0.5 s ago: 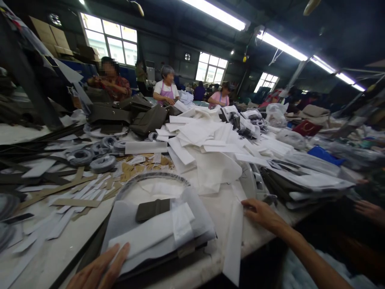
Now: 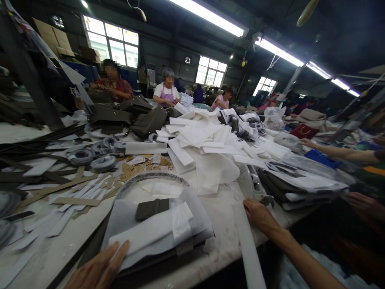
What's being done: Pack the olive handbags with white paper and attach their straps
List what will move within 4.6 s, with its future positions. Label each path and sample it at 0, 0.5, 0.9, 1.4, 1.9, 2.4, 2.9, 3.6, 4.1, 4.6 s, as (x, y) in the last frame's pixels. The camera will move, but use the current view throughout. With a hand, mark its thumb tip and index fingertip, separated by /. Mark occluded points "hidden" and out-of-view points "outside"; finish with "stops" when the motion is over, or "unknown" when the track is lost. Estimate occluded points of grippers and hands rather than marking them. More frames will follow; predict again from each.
olive handbag with white padding: hidden (153, 230) (154, 228) (153, 230) (157, 235) (148, 240) (149, 236) (158, 230) (157, 225) (150, 215)
translucent white paper strip: (248, 245) (245, 248) (248, 249) (232, 252) outside (146, 245) (135, 247) hidden hidden (102, 232)
right hand: (245, 207)/(245, 212) (224, 188)/(222, 188) (236, 202)/(236, 204) (212, 204)/(215, 206) outside (140, 177)/(140, 167) (163, 187)/(166, 184) unknown

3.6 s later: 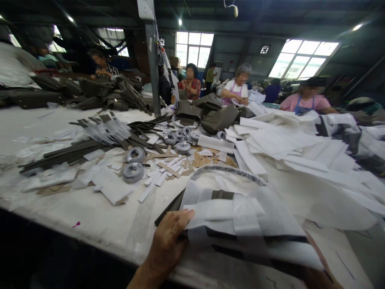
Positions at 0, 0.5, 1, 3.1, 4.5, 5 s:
olive handbag with white padding: (235, 225) (235, 221) (228, 207) (226, 202) (228, 207) (223, 219)
translucent white paper strip: hidden hidden (187, 198) (186, 193) (208, 237) (197, 199)
left hand: (178, 232)/(193, 213) (176, 232)/(191, 211) (179, 224)/(182, 205) (180, 226)/(183, 205) (182, 227)/(192, 204) (195, 232)/(207, 222)

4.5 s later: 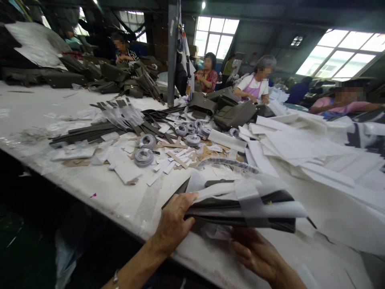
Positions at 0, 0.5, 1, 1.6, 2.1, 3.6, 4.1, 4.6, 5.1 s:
olive handbag with white padding: (235, 205) (228, 215) (230, 216) (238, 216) (240, 212) (245, 199) (245, 202) (245, 215) (243, 215)
translucent white paper strip: (211, 229) (204, 192) (207, 190) (211, 189) (224, 197) (219, 237) (218, 237) (215, 240) (215, 241)
left hand: (186, 215)/(199, 196) (199, 222)/(211, 215) (197, 224)/(210, 215) (209, 223)/(221, 214) (209, 224)/(212, 208) (202, 207)/(212, 192) (204, 210)/(215, 194) (210, 224)/(219, 214) (213, 226)/(220, 216)
right hand: (237, 228)/(230, 235) (266, 244)/(253, 237) (218, 178)/(226, 183) (219, 188)/(215, 181) (212, 222)/(204, 219) (226, 232)/(229, 238) (211, 254)/(212, 258) outside (223, 225)/(219, 222)

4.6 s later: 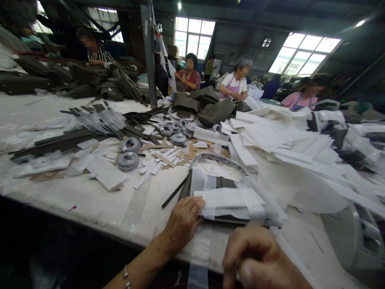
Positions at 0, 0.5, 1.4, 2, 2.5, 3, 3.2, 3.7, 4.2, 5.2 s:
translucent white paper strip: (203, 229) (203, 229) (206, 227) (208, 222) (208, 222) (208, 225) (208, 225) (207, 226) (209, 231) (207, 232)
left hand: (198, 216)/(205, 205) (200, 216)/(206, 206) (201, 214)/(201, 197) (199, 215)/(207, 206) (204, 213)/(208, 211) (205, 216)/(211, 212) (206, 218)/(210, 211) (205, 217)/(210, 213) stops
right hand: (227, 270)/(220, 272) (210, 213)/(206, 212) (200, 209)/(199, 215) (208, 227)/(203, 228) (209, 232)/(201, 232) (214, 225)/(211, 218) (212, 220)/(207, 218) (213, 222)/(209, 223) (221, 242)/(215, 237) (211, 278)/(199, 269)

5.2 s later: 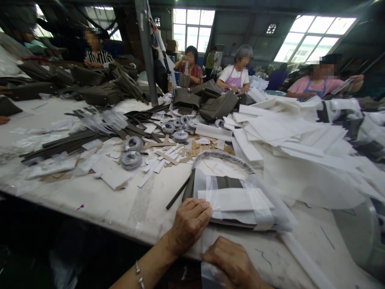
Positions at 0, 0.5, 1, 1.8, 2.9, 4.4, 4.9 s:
translucent white paper strip: (211, 229) (219, 211) (215, 198) (211, 197) (215, 193) (213, 190) (211, 192)
left hand: (209, 214)/(214, 212) (206, 225)/(215, 218) (207, 210)/(210, 214) (216, 222)/(222, 210) (218, 219)/(224, 210) (216, 211)/(218, 208) (213, 214)/(215, 213)
right hand: (216, 276)/(204, 265) (218, 203)/(213, 208) (211, 196)/(213, 201) (210, 198)/(212, 199) (269, 172)/(265, 172) unknown

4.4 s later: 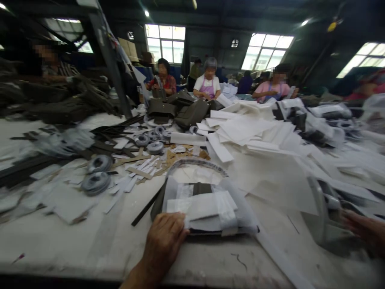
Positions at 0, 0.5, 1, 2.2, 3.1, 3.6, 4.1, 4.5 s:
olive handbag with white padding: (203, 207) (200, 209) (198, 208) (195, 210) (196, 211) (194, 205) (198, 206) (192, 206)
translucent white paper strip: (182, 202) (181, 205) (180, 203) (180, 203) (175, 199) stops
left hand: (184, 225)/(187, 221) (183, 229)/(186, 227) (182, 227)/(186, 220) (184, 230)/(186, 218) (185, 227)/(186, 215) stops

